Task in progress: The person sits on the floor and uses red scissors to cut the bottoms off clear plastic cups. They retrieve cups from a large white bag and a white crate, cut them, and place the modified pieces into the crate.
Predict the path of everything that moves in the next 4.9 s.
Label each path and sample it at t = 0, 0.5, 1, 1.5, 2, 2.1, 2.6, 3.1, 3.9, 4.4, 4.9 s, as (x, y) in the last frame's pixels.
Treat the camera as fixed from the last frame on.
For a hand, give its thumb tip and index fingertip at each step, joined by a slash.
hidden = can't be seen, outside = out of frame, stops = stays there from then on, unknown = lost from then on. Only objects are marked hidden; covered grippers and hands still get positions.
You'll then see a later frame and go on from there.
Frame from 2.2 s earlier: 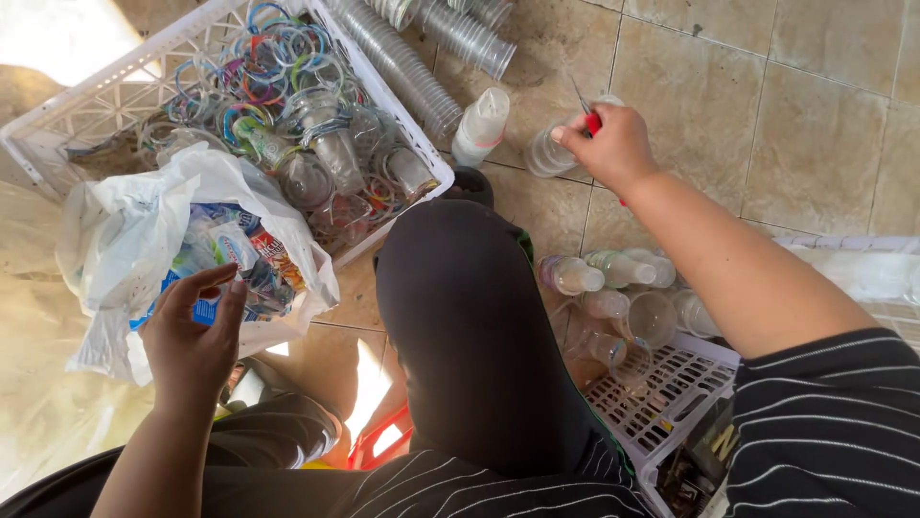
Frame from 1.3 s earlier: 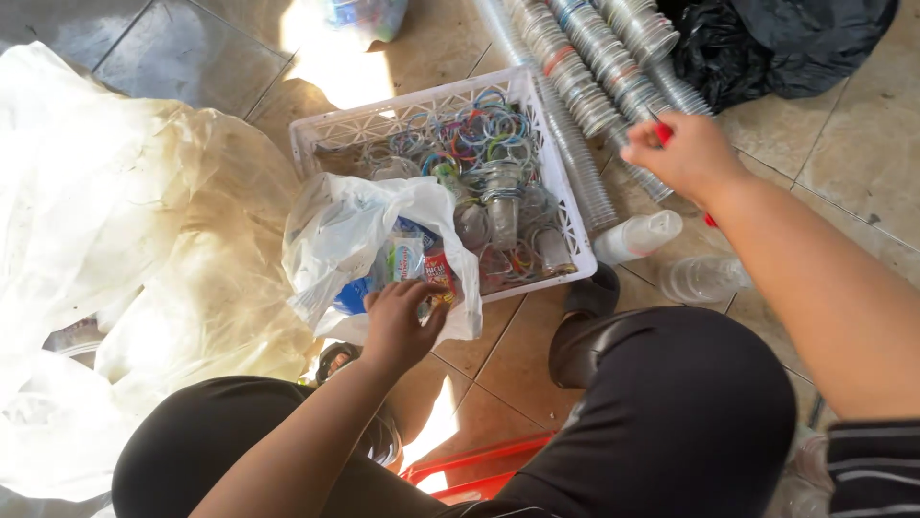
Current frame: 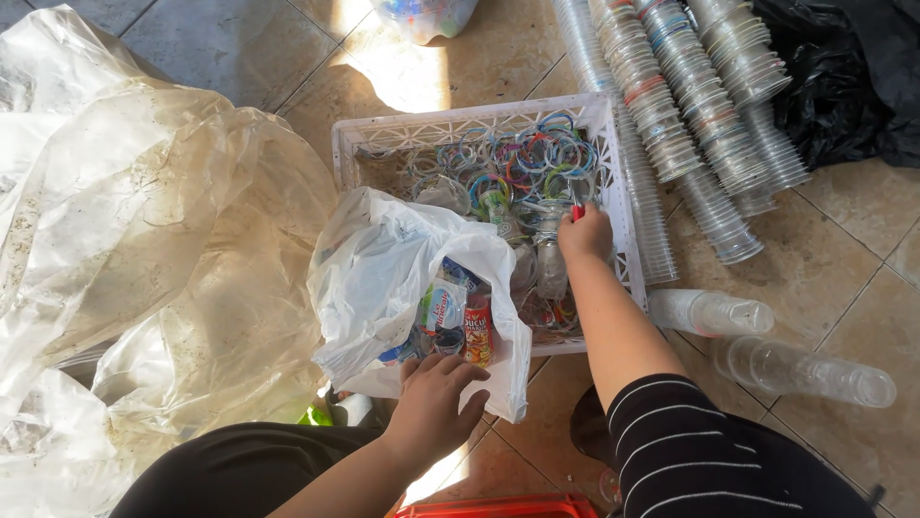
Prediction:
red-handled cutter: (576, 211) (578, 200) (589, 234) (623, 257) (608, 277) (603, 279) (597, 285) (593, 284) (614, 267) (661, 239) (549, 323)
clear plastic cup: hidden hidden hidden hidden hidden hidden hidden hidden (583, 299) (596, 261) (465, 362)
short stack of used plastic cups: (552, 252) (556, 259) (564, 285) (584, 314) (589, 300) (587, 299) (584, 297) (582, 297) (525, 281) (512, 300) hidden
left hand: (483, 397)/(483, 384) (479, 398)/(480, 384) (483, 392)/(482, 381) (572, 359)/(559, 313) (599, 310)/(583, 265) (594, 309)/(579, 270) (590, 309)/(569, 285) (597, 305)/(569, 290) (567, 327)/(556, 296) (587, 366)/(552, 296) (406, 356)/(419, 319)
right hand: (571, 216)/(577, 218) (571, 210)/(581, 212) (590, 248)/(599, 253) (612, 277)/(618, 281) (601, 292)/(610, 297) (597, 291)/(605, 299) (593, 297)/(604, 297) (591, 296)/(604, 292) (610, 282)/(619, 285) (644, 247)/(652, 251) (510, 327)/(508, 326)

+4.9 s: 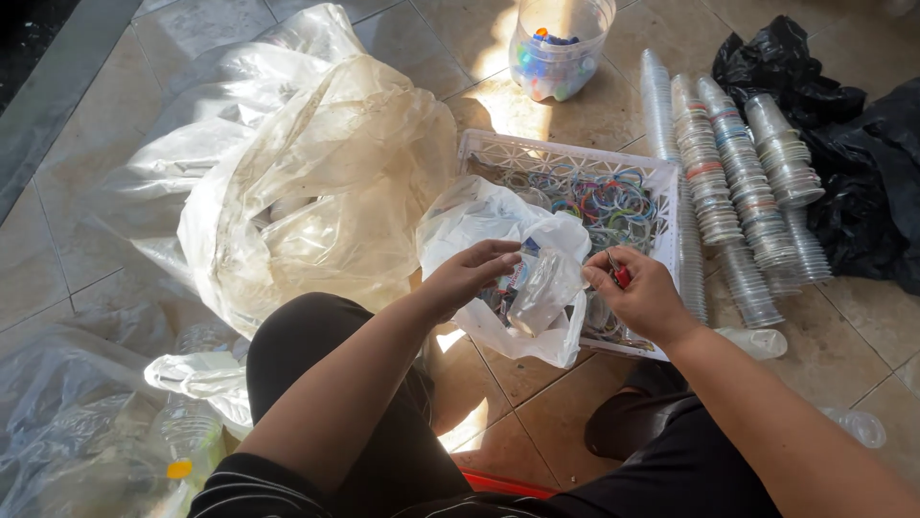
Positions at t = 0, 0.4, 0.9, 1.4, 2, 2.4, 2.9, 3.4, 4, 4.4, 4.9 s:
red-handled cutter: (621, 275) (604, 286) (558, 293) (556, 292) (551, 292) (557, 294) (579, 302) (556, 288) (550, 281) (567, 275) (566, 287)
clear plastic cup: (543, 292) (535, 314) (528, 316) (528, 319) (524, 319) (524, 313) (530, 307) (527, 317) (529, 307) stops
left hand: (517, 257)/(519, 250) (522, 270)/(522, 269) (522, 270)/(519, 272) (525, 274)/(523, 275) (524, 277)/(523, 278) (528, 277)/(525, 277) (526, 274)/(525, 275) (525, 272)/(524, 274) (527, 272)/(525, 272) (529, 269)/(526, 272) (517, 260)/(517, 264)
right hand: (589, 272)/(586, 272) (567, 287)/(565, 284) (559, 299)/(547, 272) (559, 296)/(542, 275) (556, 299)/(540, 278) (557, 292)/(540, 271) (570, 281)/(552, 264) (554, 287)/(539, 270) (547, 283)/(537, 270) (568, 270)/(562, 262) (566, 284)/(550, 265)

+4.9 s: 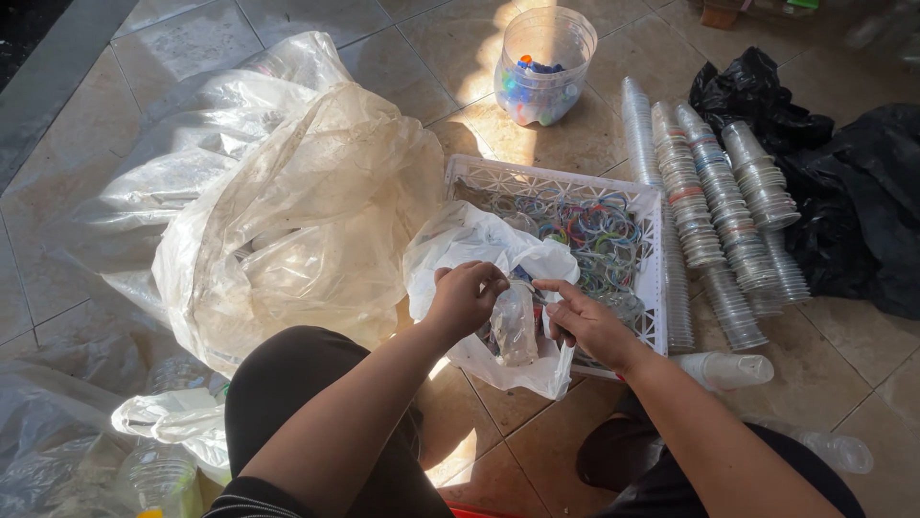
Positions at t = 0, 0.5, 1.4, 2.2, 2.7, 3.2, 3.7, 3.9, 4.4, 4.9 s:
red-handled cutter: (553, 308) (545, 308) (549, 312) (539, 310) (546, 307) (562, 325) (560, 329) (558, 339) stops
left hand: (503, 282)/(504, 285) (508, 293)/(507, 294) (517, 289)/(507, 291) (516, 298)/(510, 296) (524, 298)/(515, 299) (511, 284)/(510, 285) (512, 290)/(510, 280) (523, 309)/(512, 293) (498, 295)/(498, 296) (499, 290)/(500, 295)

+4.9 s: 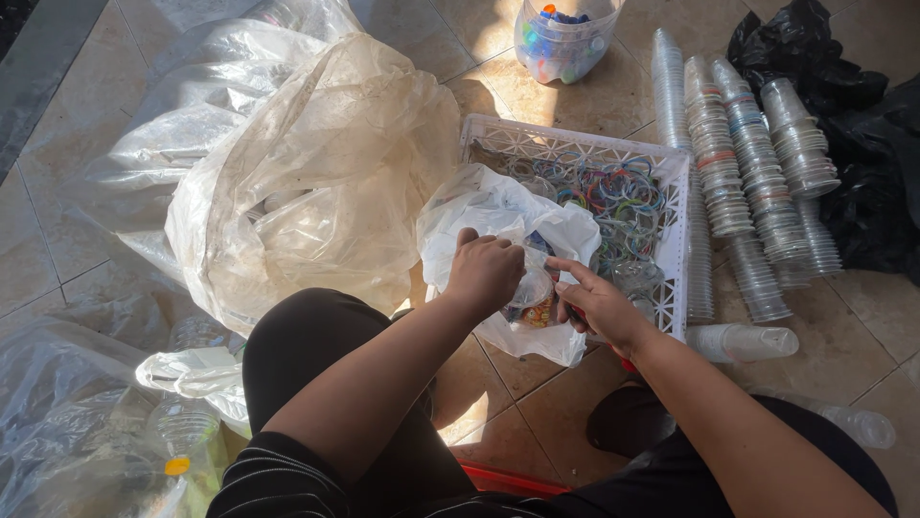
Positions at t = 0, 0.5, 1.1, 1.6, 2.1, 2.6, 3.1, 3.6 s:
red-handled cutter: (581, 314) (576, 317) (590, 308) (594, 316) (604, 317) (609, 318) (617, 314) (651, 321)
clear plastic cup: (529, 281) (527, 289) (535, 278) (534, 278) (535, 270) (530, 251) (545, 262) (584, 270)
left hand: (516, 263)/(516, 268) (521, 268)/(519, 270) (515, 264)/(516, 268) (514, 262)/(515, 267) (516, 259)/(512, 261) (512, 242)/(501, 243) (519, 247)/(513, 246) (538, 265)/(535, 254)
right hand: (564, 284)/(548, 263) (557, 288)/(540, 269) (581, 273)/(568, 258) (569, 278)/(552, 262) (584, 266)/(574, 257) (570, 284)/(573, 287) (603, 250)/(589, 256) (623, 263)/(628, 278)

